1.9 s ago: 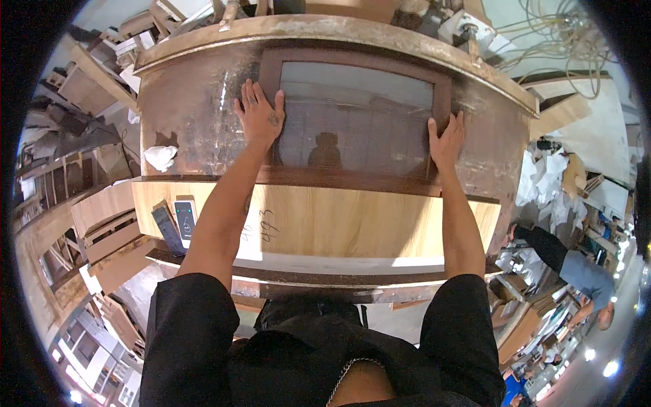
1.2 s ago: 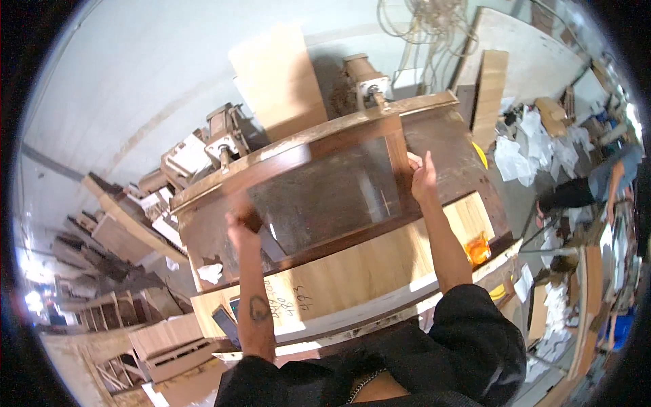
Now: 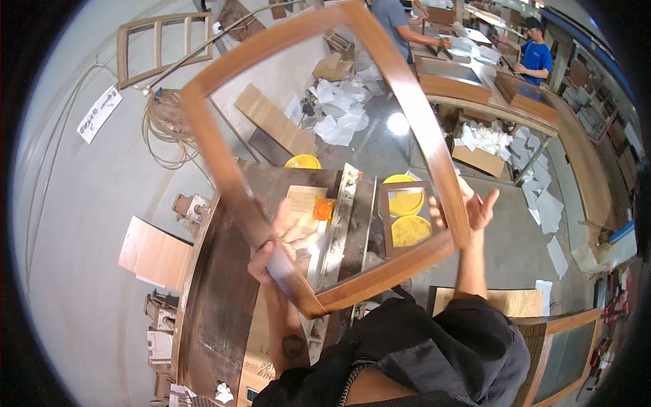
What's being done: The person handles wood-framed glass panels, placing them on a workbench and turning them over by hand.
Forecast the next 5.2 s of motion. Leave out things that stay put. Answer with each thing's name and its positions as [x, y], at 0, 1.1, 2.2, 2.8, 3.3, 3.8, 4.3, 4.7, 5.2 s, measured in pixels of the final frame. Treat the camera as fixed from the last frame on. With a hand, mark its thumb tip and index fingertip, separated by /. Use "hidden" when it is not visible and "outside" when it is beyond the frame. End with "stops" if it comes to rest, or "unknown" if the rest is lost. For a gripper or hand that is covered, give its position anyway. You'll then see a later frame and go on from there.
wood-framed glass panel: [323, 163] [458, 181] [413, 219] [409, 219] [407, 217] [411, 214] [411, 209] hidden hidden
left hand: [274, 247]/[263, 200] [426, 196]/[417, 197] [390, 257]/[375, 261] [386, 263]/[375, 269] [396, 253]/[379, 258] [398, 252]/[384, 261] [378, 374]/[380, 378] [426, 389]/[429, 385] [438, 379]/[440, 378]
right hand: [495, 192]/[444, 174] [487, 201]/[487, 210] [433, 248]/[442, 239] [433, 241]/[439, 238] [435, 238]/[439, 234] [448, 255]/[447, 247] [433, 286]/[427, 285] [358, 356]/[360, 353] outside

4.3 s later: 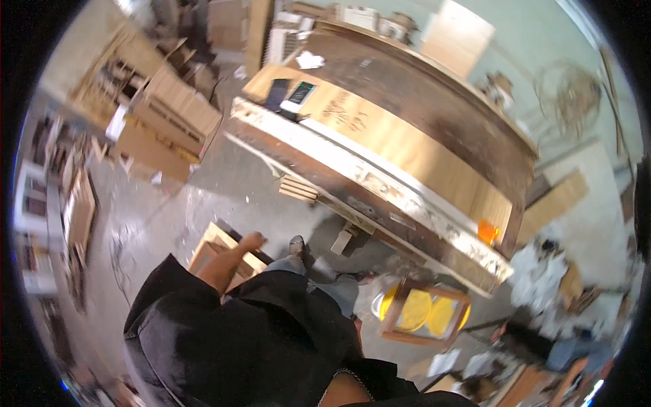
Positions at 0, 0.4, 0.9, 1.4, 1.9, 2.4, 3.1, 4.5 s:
wood-framed glass panel: [426, 313] hidden hidden hidden hidden [413, 310] [396, 309] [205, 239]
left hand: [267, 240]/[261, 240] [234, 282]/[236, 286] [238, 296]/[238, 299] [231, 280]/[234, 287] [231, 275]/[236, 280] [200, 304]/[201, 303] [215, 293]/[208, 289] [266, 294]/[260, 299]
right hand: [341, 317]/[344, 312] [302, 224]/[303, 227] [218, 147]/[211, 129] [233, 128]/[231, 112] [211, 160]/[220, 157] [366, 317]/[380, 320] [356, 312]/[365, 310] [211, 244]/[213, 236]

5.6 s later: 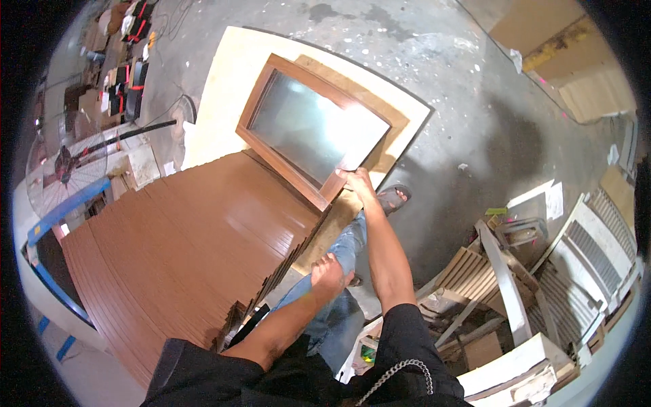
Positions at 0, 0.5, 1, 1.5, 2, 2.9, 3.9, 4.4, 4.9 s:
wood-framed glass panel: [307, 344] [307, 344] [307, 344] [307, 344] [307, 344] [294, 373] outside outside [456, 403]
left hand: [351, 273]/[329, 261] [342, 265]/[326, 249] [365, 282]/[365, 268] outside/[399, 406] outside outside outside outside [488, 401]/[507, 393]
right hand: [338, 171]/[340, 171] [347, 330]/[349, 331] [282, 310]/[280, 309] [313, 302]/[310, 298] [332, 314]/[329, 309] [280, 360]/[283, 355] outside outside outside

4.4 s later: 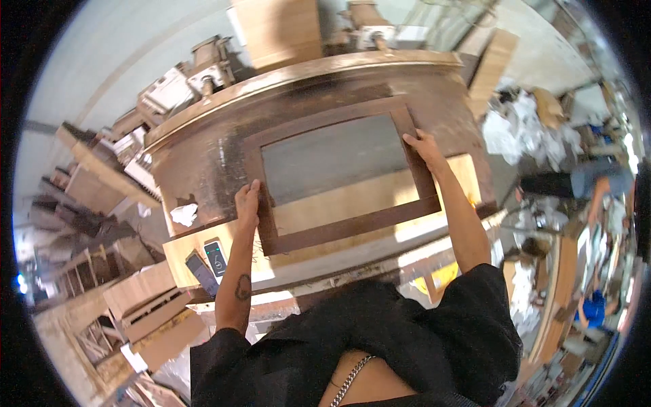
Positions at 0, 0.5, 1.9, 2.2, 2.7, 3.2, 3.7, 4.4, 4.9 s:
wood-framed glass panel: [339, 173] [323, 144] [326, 142] [328, 142] [327, 145] [325, 146] [323, 148] [331, 143] [329, 135]
left hand: [255, 181]/[260, 188] [266, 147]/[240, 147] [268, 152]/[248, 152] [268, 151]/[248, 150] [267, 153]/[245, 152] [265, 153]/[243, 152] [265, 153]/[243, 152] [270, 152]/[245, 150] [234, 148]/[236, 151]
right hand: [405, 135]/[406, 133] [374, 117]/[389, 99] [383, 116]/[391, 101] [381, 115]/[390, 101] [382, 119]/[392, 103] [379, 118]/[390, 102] [380, 118]/[391, 102] [383, 117]/[396, 102] [424, 106]/[421, 104]

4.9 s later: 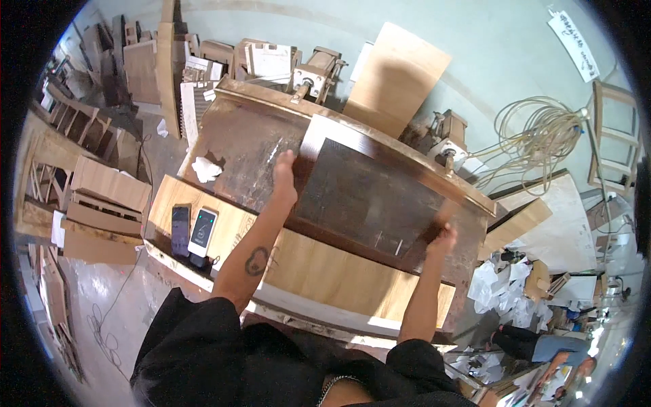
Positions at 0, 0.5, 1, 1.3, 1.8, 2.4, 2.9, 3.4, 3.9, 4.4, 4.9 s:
wood-framed glass panel: [368, 201] outside outside outside [135, 393] [135, 391] [147, 392] [159, 381] [165, 370] stops
left hand: [298, 153]/[295, 155] [125, 263]/[144, 208] outside outside outside/[139, 394] [267, 390]/[267, 388] [319, 374]/[321, 367] [295, 384]/[297, 376] [297, 388]/[310, 378] [296, 395]/[311, 383] [301, 383]/[316, 373]
right hand: [453, 231]/[451, 228] [429, 318]/[413, 292] [389, 336]/[383, 304] [312, 363]/[262, 338] [150, 360]/[132, 334] [148, 357]/[144, 347] [170, 366]/[168, 361] [193, 343]/[195, 341] [204, 330]/[205, 324] [198, 335]/[193, 325] [193, 327]/[184, 326]

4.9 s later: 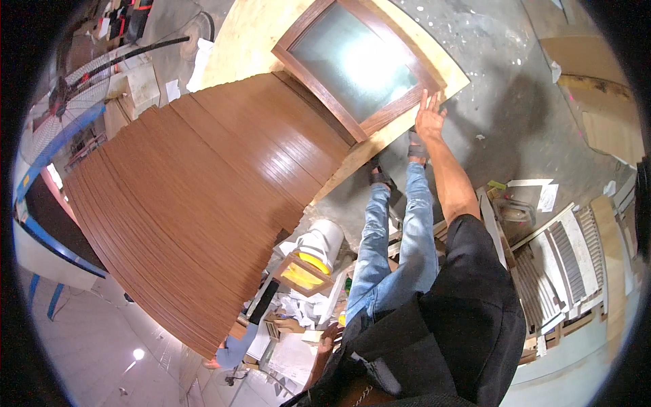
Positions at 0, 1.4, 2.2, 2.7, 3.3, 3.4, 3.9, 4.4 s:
wood-framed glass panel: [356, 61] [378, 351] hidden hidden hidden hidden hidden hidden
wood-framed glass panel: [304, 276] [304, 276] [304, 276] [301, 283] [279, 313] [272, 322] [278, 383] [374, 389]
left hand: [334, 327]/[337, 322] [390, 348]/[394, 336] [342, 338]/[346, 349] [343, 339]/[351, 349] [341, 343]/[347, 347] [344, 346]/[350, 349] [379, 382]/[378, 373] outside
right hand: [420, 111]/[426, 91] [306, 246]/[305, 244] [319, 246]/[324, 238] [315, 260]/[320, 251] [274, 301]/[275, 299] [266, 315]/[267, 314] outside outside/[328, 402]

